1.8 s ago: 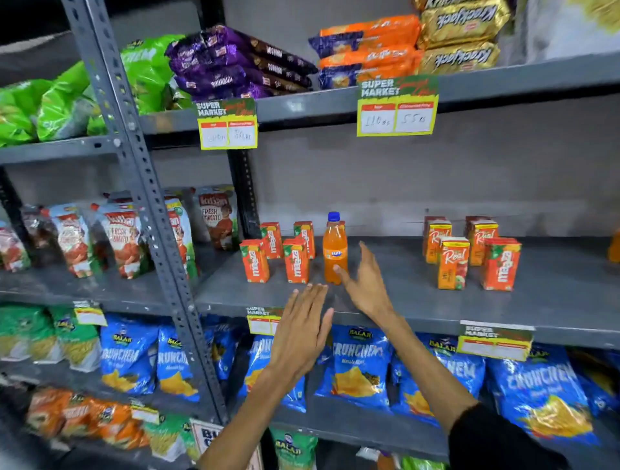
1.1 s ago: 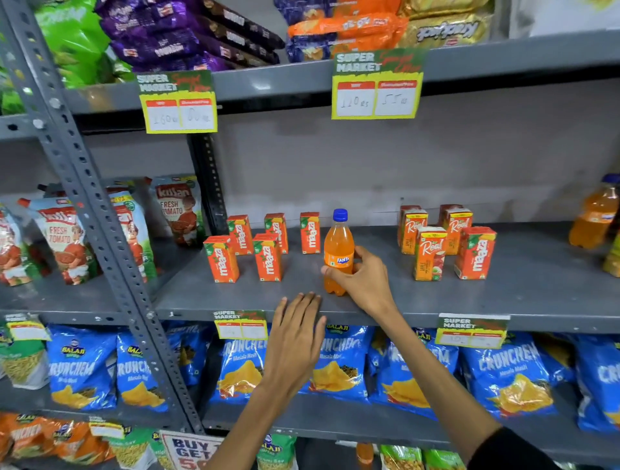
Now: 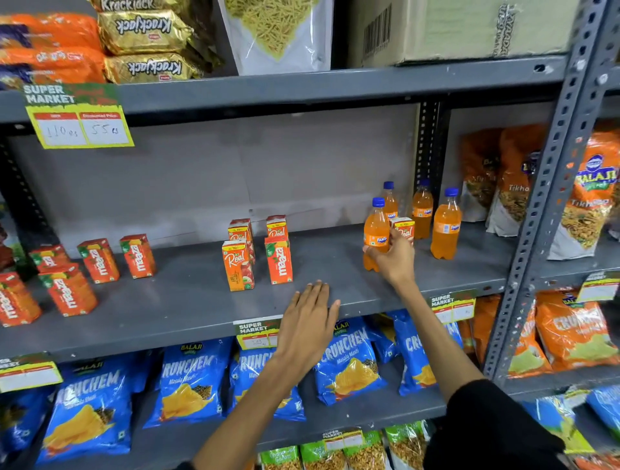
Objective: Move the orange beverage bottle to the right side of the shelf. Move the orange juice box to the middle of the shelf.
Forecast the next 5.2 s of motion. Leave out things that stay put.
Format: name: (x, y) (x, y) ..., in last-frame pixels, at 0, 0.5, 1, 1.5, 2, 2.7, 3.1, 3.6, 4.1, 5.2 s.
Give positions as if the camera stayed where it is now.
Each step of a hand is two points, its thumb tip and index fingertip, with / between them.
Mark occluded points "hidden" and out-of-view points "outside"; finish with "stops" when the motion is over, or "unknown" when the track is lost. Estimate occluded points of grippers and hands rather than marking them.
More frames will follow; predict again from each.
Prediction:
red-orange Maaza juice box: (279, 260) (279, 260) (279, 260) (279, 274) (140, 277) (116, 283) stops
orange Real juice box: (403, 231) (403, 231) (403, 231) (403, 231) (403, 231) (403, 231) (403, 231) (403, 231) (403, 237) (292, 252)
left hand: (337, 302)/(325, 284) (326, 309)/(315, 296) (258, 321)/(251, 308) (231, 330)/(227, 311) (96, 350)/(101, 331) (87, 352)/(92, 334) (144, 343)/(145, 328) (295, 311)/(287, 302) (311, 310)/(300, 297) (290, 313)/(270, 310)
right hand: (363, 248)/(379, 233) (366, 276)/(378, 258) (282, 272)/(290, 258) (276, 287)/(280, 273) (140, 293)/(151, 275) (116, 299)/(137, 278) (191, 294)/(189, 286) (395, 258)/(400, 257) (388, 253)/(408, 241) (276, 269)/(297, 261)

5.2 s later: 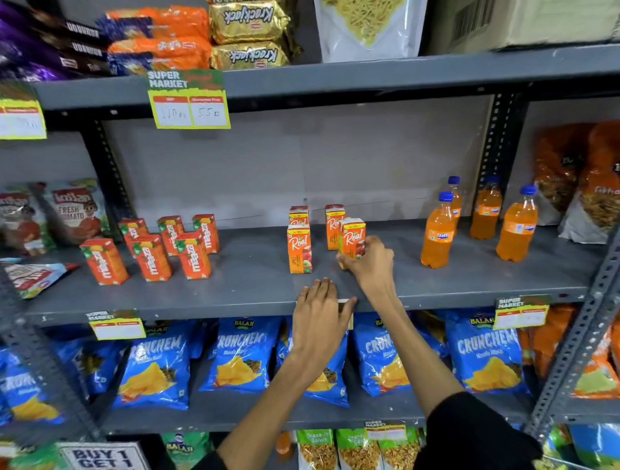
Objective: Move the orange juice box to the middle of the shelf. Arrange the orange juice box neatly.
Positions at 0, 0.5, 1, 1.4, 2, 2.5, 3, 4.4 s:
left hand: (351, 299)/(328, 295) (351, 297)/(328, 291) (290, 302)/(282, 292) (133, 269)/(127, 261) (157, 275)/(137, 268) (154, 274)/(136, 268) (158, 274)/(142, 269) (315, 263)/(285, 254)
right hand: (336, 256)/(356, 250) (329, 259)/(355, 248) (292, 267)/(309, 252) (186, 265)/(210, 253) (176, 276)/(211, 262) (168, 277)/(203, 261) (169, 276)/(203, 261) (330, 269)/(360, 255)

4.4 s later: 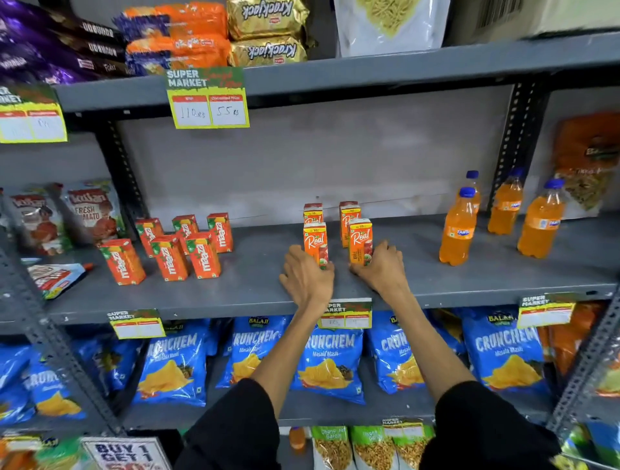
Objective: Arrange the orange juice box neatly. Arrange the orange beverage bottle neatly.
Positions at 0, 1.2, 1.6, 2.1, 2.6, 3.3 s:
orange Fanta bottle with blue cap: (458, 229) (458, 229) (458, 229) (458, 229) (456, 226) (484, 223)
left hand: (332, 262)/(301, 253) (327, 262)/(302, 256) (331, 260)/(298, 249) (457, 251)/(438, 234) (476, 251)/(455, 241) (513, 248)/(478, 232)
right hand: (347, 267)/(377, 252) (345, 266)/(369, 254) (350, 266)/(372, 253) (493, 239)/(519, 227) (516, 249)/(547, 240) (524, 246)/(532, 239)

